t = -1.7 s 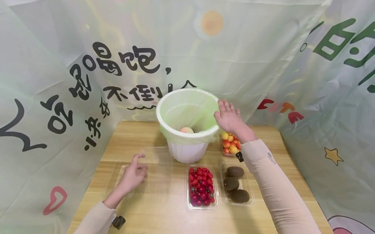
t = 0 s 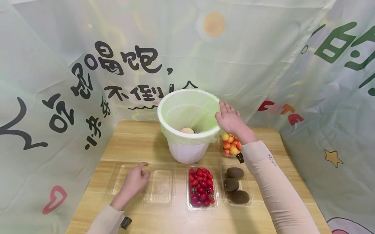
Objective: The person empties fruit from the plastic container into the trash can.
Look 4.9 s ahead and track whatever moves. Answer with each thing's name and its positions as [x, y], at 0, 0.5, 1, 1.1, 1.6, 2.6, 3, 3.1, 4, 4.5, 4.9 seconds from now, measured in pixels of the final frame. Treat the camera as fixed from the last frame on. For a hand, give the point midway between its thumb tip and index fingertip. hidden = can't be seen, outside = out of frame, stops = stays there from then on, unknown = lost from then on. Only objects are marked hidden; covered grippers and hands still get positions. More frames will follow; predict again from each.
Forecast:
left hand: [152, 170] [176, 177] [186, 179] [187, 179] [190, 181] [190, 183] [190, 184] [190, 184] [193, 181] [192, 172] [191, 168]

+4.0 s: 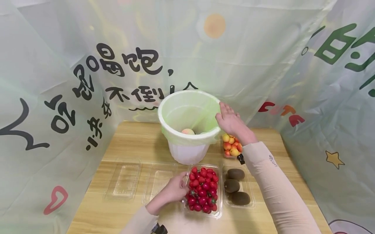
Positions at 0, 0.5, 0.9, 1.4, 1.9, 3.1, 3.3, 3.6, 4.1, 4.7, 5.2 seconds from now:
clear plastic container for red fruit: [203, 190] [203, 184] [203, 182] [202, 173] [199, 150] [188, 103] [187, 101] [187, 99] stops
left hand: [193, 182] [192, 173] [191, 169] [190, 159] [186, 139] [176, 101] [176, 99] [175, 97] [174, 94] [174, 92] [173, 90]

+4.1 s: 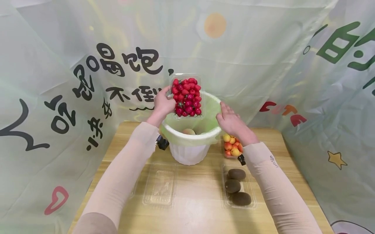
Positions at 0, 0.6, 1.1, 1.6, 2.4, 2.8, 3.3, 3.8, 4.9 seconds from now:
left hand: [175, 94] [174, 91] [174, 90] [172, 90] [173, 88] [174, 87] [174, 86] stops

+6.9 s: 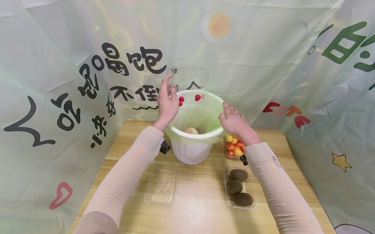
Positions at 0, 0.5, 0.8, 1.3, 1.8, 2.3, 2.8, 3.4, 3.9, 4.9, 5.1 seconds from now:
clear plastic container for red fruit: [189, 87] [189, 87] [188, 86] [188, 86] [190, 91] [194, 104] [196, 117] [197, 132] [198, 143] [202, 175] [203, 181]
left hand: [176, 81] [176, 81] [174, 81] [175, 81] [177, 86] [182, 98] [183, 109] [186, 125] [186, 136] [191, 165] [192, 171]

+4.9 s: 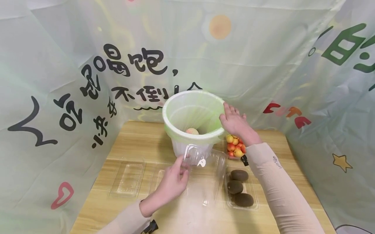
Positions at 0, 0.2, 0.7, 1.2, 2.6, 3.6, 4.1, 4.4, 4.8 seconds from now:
clear plastic container for red fruit: [203, 175] [204, 181] [203, 187] [206, 189] [204, 192] stops
left hand: [192, 165] [193, 172] [194, 178] [196, 182] [195, 187] [186, 171] [160, 111] [170, 99] [177, 98]
right hand: [227, 106] [226, 106] [226, 106] [226, 106] [227, 106] [226, 106] [242, 112] [248, 119] [252, 133]

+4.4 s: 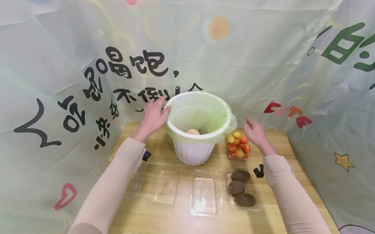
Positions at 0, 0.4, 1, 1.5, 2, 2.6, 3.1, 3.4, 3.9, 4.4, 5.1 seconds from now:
clear container of yellow-orange fruit: [238, 146] [238, 146] [238, 146] [237, 145] [238, 145] [239, 144] [244, 138] [249, 129] [251, 111] [245, 100] [219, 90]
left hand: [171, 100] [178, 99] stops
right hand: [249, 119] [253, 133] [254, 144] [255, 150] [254, 152] [256, 152] [261, 145] [266, 137] [271, 118] [266, 105] [238, 97]

